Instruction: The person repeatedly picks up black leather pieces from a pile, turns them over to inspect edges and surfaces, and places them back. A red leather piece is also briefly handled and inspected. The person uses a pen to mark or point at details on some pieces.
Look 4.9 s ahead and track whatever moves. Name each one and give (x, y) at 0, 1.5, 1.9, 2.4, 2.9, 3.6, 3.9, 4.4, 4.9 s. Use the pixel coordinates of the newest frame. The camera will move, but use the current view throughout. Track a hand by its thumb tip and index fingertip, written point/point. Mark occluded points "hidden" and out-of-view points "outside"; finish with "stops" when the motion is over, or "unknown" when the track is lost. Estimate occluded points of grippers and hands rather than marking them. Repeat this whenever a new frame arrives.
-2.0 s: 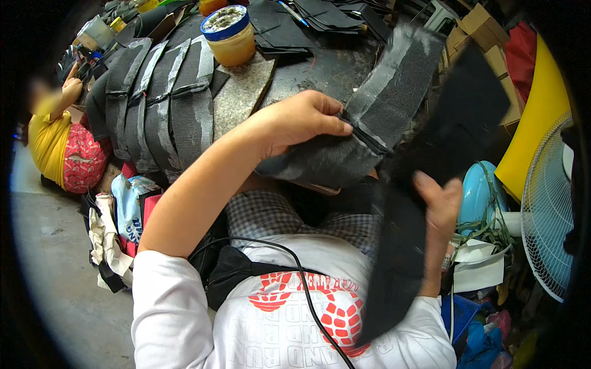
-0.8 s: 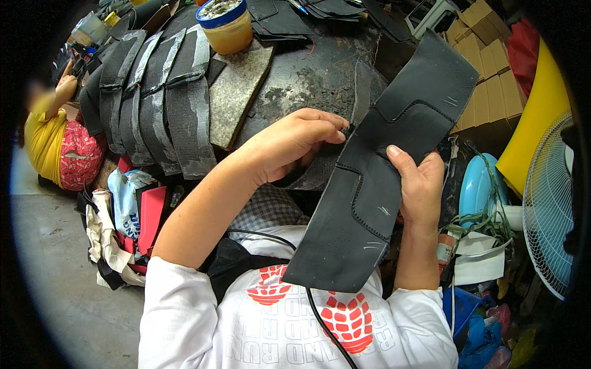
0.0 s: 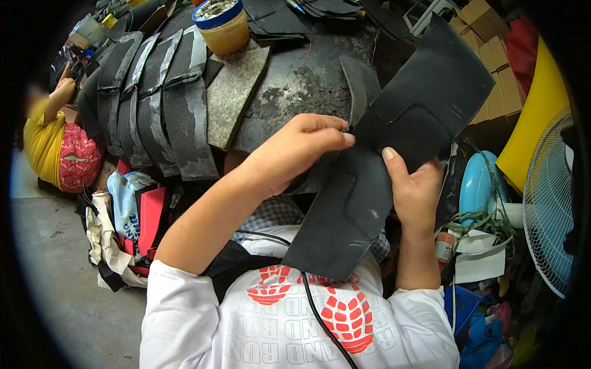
stitched black leather piece: (383, 152) (354, 137) (340, 128) (329, 118) (324, 121) (318, 124) (346, 135) (342, 157) (372, 83)
gray glue-edged lining strip: (349, 125) (348, 77) (356, 50) (359, 34) (351, 41) hidden hidden hidden hidden
left hand: (352, 140)/(352, 141) (336, 112)/(345, 103) (340, 94)/(346, 73) (336, 85)/(341, 50) (340, 67)/(338, 44) (338, 66)/(348, 42) (355, 97)/(351, 86) (369, 116)/(361, 105) (372, 172)/(398, 139)
right hand: (388, 148)/(389, 134) (405, 92)/(397, 86) (419, 68)/(409, 57) (408, 58)/(394, 48) (389, 40)/(385, 47) (383, 38)/(409, 30) (398, 47)/(401, 49) (393, 105)/(381, 79) (444, 90)/(448, 84)

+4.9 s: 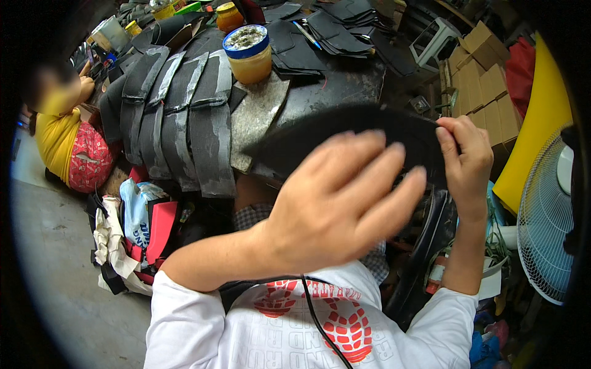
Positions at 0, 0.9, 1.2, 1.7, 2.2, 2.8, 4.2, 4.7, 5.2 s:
stitched black leather piece: (379, 125) (343, 131) (316, 148) (326, 141) (325, 143) (320, 150) (324, 154) (330, 164) (327, 167)
gray glue-edged lining strip: hidden (313, 130) (322, 73) hidden hidden hidden hidden hidden hidden
left hand: (376, 203)/(398, 176) (280, 116)/(320, 105) (312, 128)/(327, 114) (299, 194)/(304, 130) (316, 155)/(320, 148) (303, 159)/(303, 158) (297, 133)/(293, 118) (310, 139)/(306, 126) (292, 130)/(294, 113)
right hand: (440, 130)/(444, 124) (359, 144)/(366, 159) (351, 154)/(365, 167) (360, 151)/(375, 169) (361, 146)/(365, 159) (360, 152)/(366, 160) (352, 149)/(353, 152) stops

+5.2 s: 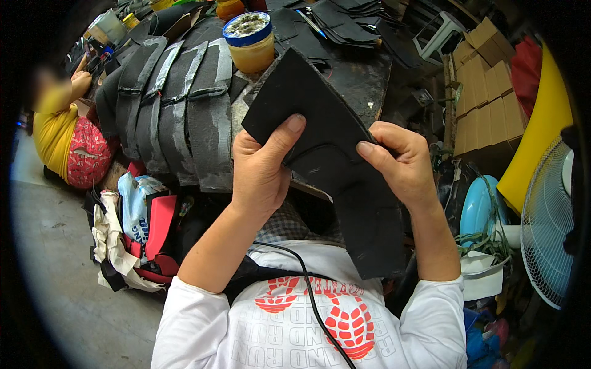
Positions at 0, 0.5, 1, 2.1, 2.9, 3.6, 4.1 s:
stitched black leather piece: (334, 161) (333, 162) (340, 166) (342, 180) (345, 180) (347, 190) (359, 136)
gray glue-edged lining strip: hidden (324, 92) (331, 104) hidden hidden hidden hidden
left hand: (297, 122)/(299, 104) (285, 115)/(293, 101) (291, 119)/(295, 91) (311, 118)/(312, 97) (329, 123)/(323, 104) (342, 146)/(332, 140) (336, 94)/(327, 87)
right hand: (359, 144)/(360, 147) (355, 141)/(358, 144) (352, 143)/(354, 147) (355, 150)/(354, 154) (353, 149)/(354, 151) (349, 162)/(356, 160) (391, 152)/(403, 118)

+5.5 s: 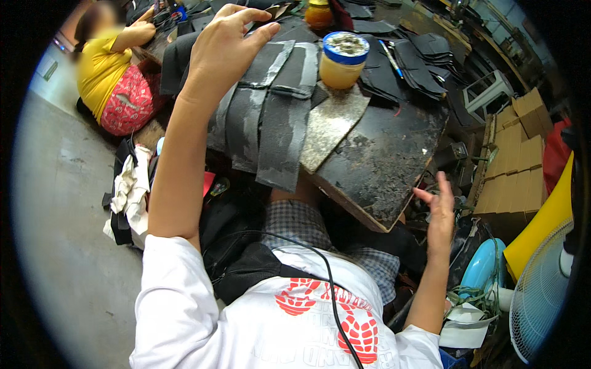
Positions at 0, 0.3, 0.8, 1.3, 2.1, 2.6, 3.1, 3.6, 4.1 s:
gray glue-edged lining strip: (287, 106) (287, 106) (287, 106) (300, 107) (295, 105) stops
left hand: (276, 26)/(267, 15) (274, 91)/(268, 76) (271, 116)/(267, 93) (266, 109)/(270, 90) (339, 87)/(347, 50) (356, 114)/(373, 87) (354, 203)/(374, 176) stops
right hand: (426, 192)/(425, 181) (382, 165)/(385, 137) (298, 204)/(276, 162) (336, 170)/(327, 161) (401, 129)/(401, 119) (423, 111)/(420, 108) (475, 129)/(475, 137) (459, 126)/(481, 123) (411, 201)/(416, 195)

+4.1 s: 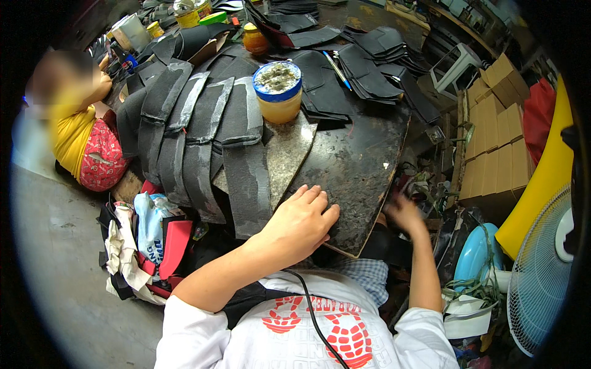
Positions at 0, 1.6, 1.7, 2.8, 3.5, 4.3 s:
left hand: (324, 236)/(337, 206) (323, 236)/(334, 210) (326, 236)/(336, 211) (373, 241)/(375, 202) stops
right hand: (388, 207)/(393, 198) (374, 265)/(389, 242) (374, 265)/(389, 241) (399, 42)/(418, 43) (380, 44)/(422, 45) (401, 39)/(422, 21)

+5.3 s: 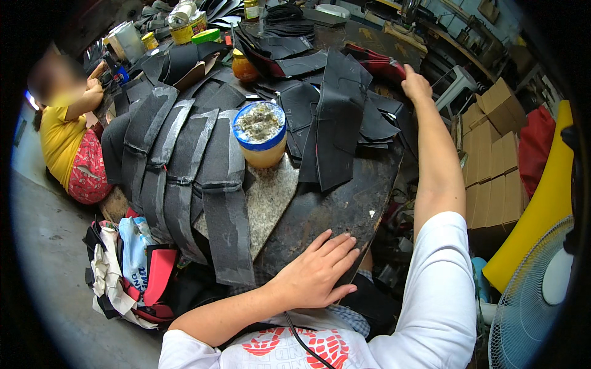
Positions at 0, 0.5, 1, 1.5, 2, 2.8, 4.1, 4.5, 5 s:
stack of red-backed black leather pieces: (377, 65) (434, 107) (323, 230) (337, 230) (342, 227) (342, 227) (342, 227) (335, 230) (340, 215)
small bundle of black leather pieces: (371, 297) (371, 297) (371, 297) (371, 297) (382, 298) (351, 70) (370, 88) stops
left hand: (355, 287)/(355, 251) (337, 274)/(351, 229) (279, 260)/(299, 225) (284, 270)/(299, 229) (328, 278)/(333, 224) (330, 277)/(338, 225) (214, 265)/(204, 257) (281, 294)/(276, 276) (318, 283)/(317, 234)
right hand: (406, 80)/(406, 65) (475, 134)/(479, 103) (379, 241)/(376, 218) (351, 306)/(365, 270) (387, 290)/(396, 273) (377, 99)/(390, 74) (267, 258)/(257, 241) (331, 291)/(330, 286) (351, 269)/(358, 250)

